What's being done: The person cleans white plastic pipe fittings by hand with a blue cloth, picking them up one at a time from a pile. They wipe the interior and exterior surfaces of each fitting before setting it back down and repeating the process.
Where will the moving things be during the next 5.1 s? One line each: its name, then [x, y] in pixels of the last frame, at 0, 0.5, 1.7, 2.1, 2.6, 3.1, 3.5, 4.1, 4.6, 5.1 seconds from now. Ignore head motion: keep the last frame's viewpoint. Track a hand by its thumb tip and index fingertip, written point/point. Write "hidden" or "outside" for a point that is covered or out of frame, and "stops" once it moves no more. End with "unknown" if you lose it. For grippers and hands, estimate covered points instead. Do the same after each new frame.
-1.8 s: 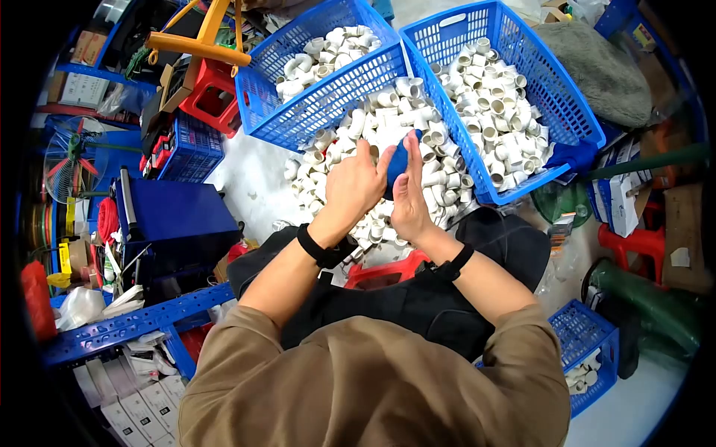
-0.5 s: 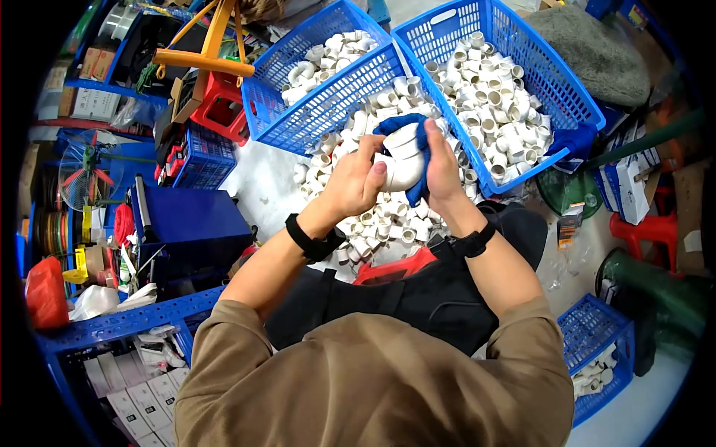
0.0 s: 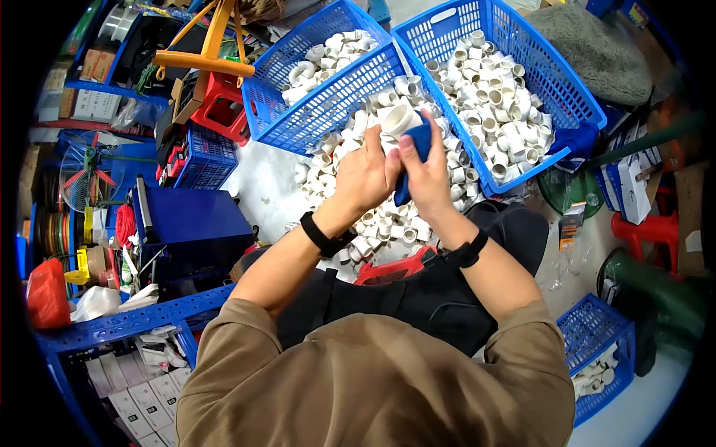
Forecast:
blue cloth: [414, 151] [402, 157] [397, 159] [389, 173] [383, 147] [414, 136] [400, 140] [391, 167] [375, 156] [275, 161]
white curved pipe fitting: [397, 129] [387, 131] [370, 157] [365, 162] [320, 151] [279, 85] hidden hidden hidden hidden
left hand: [395, 144]/[374, 127] [377, 138]/[369, 133] [377, 143]/[382, 125] [365, 148]/[378, 128] [301, 141]/[304, 126] [263, 90]/[277, 92] [295, 149]/[297, 154] [300, 176]/[298, 182] [292, 157]/[293, 162] [278, 157]/[296, 155]
right hand: [405, 134]/[419, 112] [435, 135]/[411, 112] [385, 157]/[390, 120] [384, 149]/[381, 160] [411, 113]/[372, 113] [439, 111]/[413, 103] [421, 115]/[398, 115] [405, 141]/[393, 152] [392, 131]/[378, 139] [278, 175]/[271, 148]

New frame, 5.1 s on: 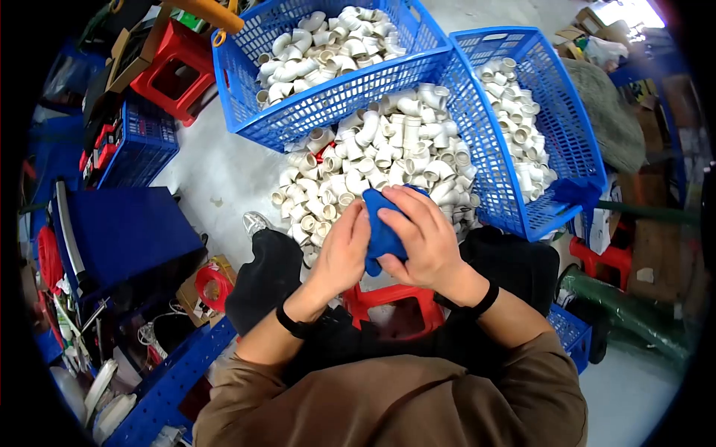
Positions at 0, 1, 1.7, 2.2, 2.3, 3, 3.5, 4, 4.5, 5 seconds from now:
blue cloth: [384, 227] [433, 253] [446, 261] [386, 296] [396, 275] [402, 278] [395, 261] [357, 234] [280, 190] [269, 183]
white pipe elbow: [306, 176] [413, 240] [421, 254] [384, 239] [388, 230] [371, 256] [355, 243] [333, 167] hidden hidden
left hand: [363, 208]/[377, 200] [410, 259]/[398, 226] [399, 290]/[404, 240] [371, 217]/[404, 220] [346, 209]/[386, 204] [344, 246]/[392, 221] [317, 217]/[376, 233] [283, 177]/[316, 184] [284, 196]/[271, 174] [258, 177]/[257, 171]
right hand: [380, 248]/[385, 205] [436, 202]/[418, 211] [467, 212]/[423, 209] [359, 310]/[417, 230] [362, 282]/[413, 220] [384, 282]/[383, 241] [384, 248]/[380, 225] [335, 188]/[347, 175] [271, 169]/[277, 151] [353, 137]/[367, 130]

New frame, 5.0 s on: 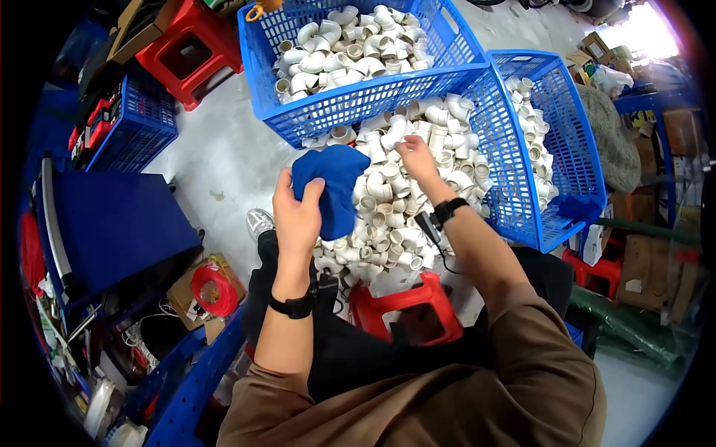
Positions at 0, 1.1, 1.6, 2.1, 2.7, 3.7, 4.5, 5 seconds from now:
blue cloth: [331, 182] [348, 158] [403, 183] [410, 222] [401, 252] [441, 267] [433, 276] [444, 273]
white pipe tee: [436, 146] [427, 127] [424, 190] [406, 264] [421, 279] [420, 285] [422, 273] [433, 250]
left hand: [319, 175]/[315, 167] [350, 153]/[339, 149] [418, 219]/[394, 168] [404, 245]/[418, 204] [408, 296]/[419, 217] [363, 248]/[443, 243] [431, 277]/[445, 245] [430, 244]/[410, 203]
right hand: [396, 141]/[406, 135] [440, 129]/[452, 124] [432, 216]/[435, 175] [432, 294]/[446, 262] [425, 293]/[461, 286] [432, 308]/[454, 290] [444, 286]/[457, 264] [478, 243]/[455, 225]

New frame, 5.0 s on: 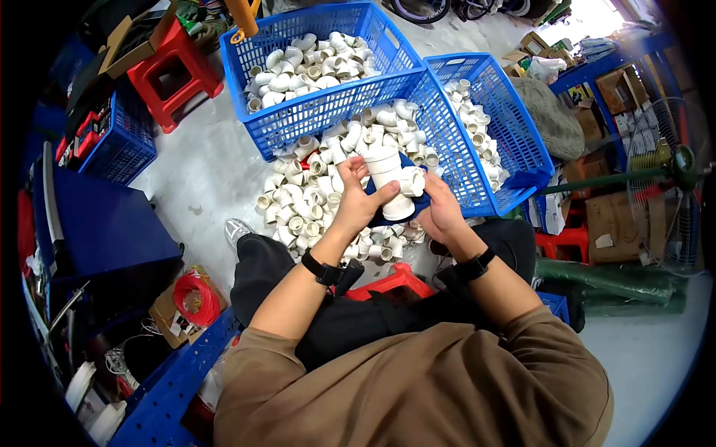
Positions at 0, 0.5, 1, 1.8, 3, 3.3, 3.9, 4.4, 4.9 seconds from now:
blue cloth: [403, 201] [386, 196] [398, 203] [394, 184] [404, 201] [376, 169] [288, 143] [257, 143] [247, 147]
white pipe tee: [390, 183] [370, 175] [381, 185] [375, 172] [450, 167] [504, 170] hidden hidden hidden
left hand: [386, 173]/[368, 154] [378, 166]/[376, 165] [385, 177]/[373, 167] [354, 168]/[385, 165] [404, 181]/[405, 184] [371, 157]/[370, 154] [272, 136]/[271, 134] [250, 142]/[246, 137] [244, 146]/[240, 141]
right hand: [423, 169]/[404, 161] [392, 220]/[395, 179] [396, 185]/[398, 170] [397, 189]/[405, 168] [464, 171]/[471, 157] [507, 172]/[514, 177] [342, 259]/[341, 252] [312, 241]/[314, 241] [307, 242]/[316, 229]

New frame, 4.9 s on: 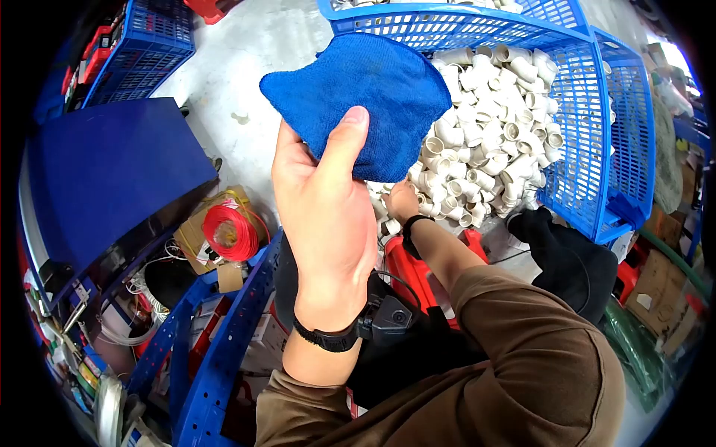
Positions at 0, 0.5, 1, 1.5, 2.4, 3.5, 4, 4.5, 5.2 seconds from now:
blue cloth: [360, 103] [351, 98] [568, 210] [578, 257] [615, 276] [641, 253] [625, 272] [645, 302] [655, 252]
white branched pipe fitting: hidden hidden [591, 182] [596, 281] [640, 277] [645, 255] [652, 256] [664, 276] hidden
left hand: [354, 103]/[340, 80] [345, 101]/[325, 65] [563, 271]/[575, 228] [596, 245]/[583, 234] [634, 229]/[626, 252] [625, 277]/[640, 250] [641, 281]/[628, 233] [680, 293]/[672, 259] [634, 234]/[619, 225]
right hand: [385, 192]/[400, 178] [395, 207]/[406, 185] [593, 201]/[580, 171] [583, 293]/[612, 256] [633, 318]/[676, 283] [657, 271]/[652, 225] [666, 277]/[665, 231] [663, 306]/[659, 233] [663, 248]/[665, 231]

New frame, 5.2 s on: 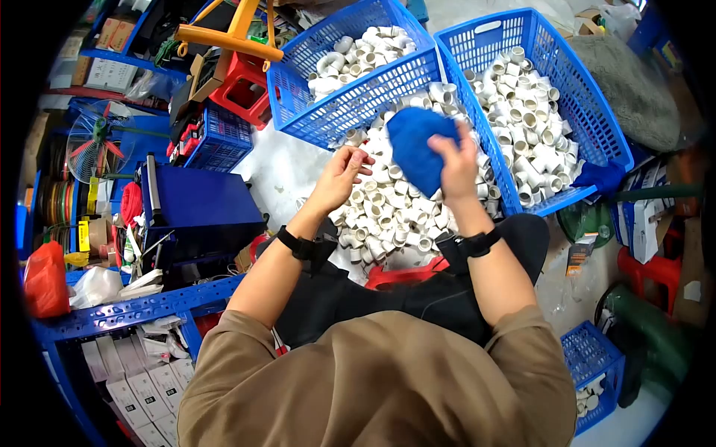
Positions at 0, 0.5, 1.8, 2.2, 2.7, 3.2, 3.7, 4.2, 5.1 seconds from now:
blue cloth: [422, 146] [524, 109] [483, 107] [432, 120] [444, 148] [489, 155] [498, 145] [485, 126] [484, 130]
white U-bend pipe fitting: hidden [389, 123] [429, 125] [437, 115] [452, 96] [493, 108] [487, 137] [464, 148] [455, 109]
left hand: [361, 149]/[366, 155] [405, 173]/[400, 176] [419, 120]/[419, 119] [433, 130]/[436, 124] [416, 86]/[445, 95] [491, 144]/[481, 105] [462, 172]/[481, 138] [454, 169]/[461, 147] [417, 108]/[453, 144]
right hand: [434, 133]/[438, 119] [557, 124]/[538, 93] [477, 117]/[484, 99] [425, 142]/[443, 100] [448, 137]/[434, 114] [522, 120]/[494, 104] [519, 117]/[500, 102] [477, 121]/[493, 112] [480, 119]/[475, 99]

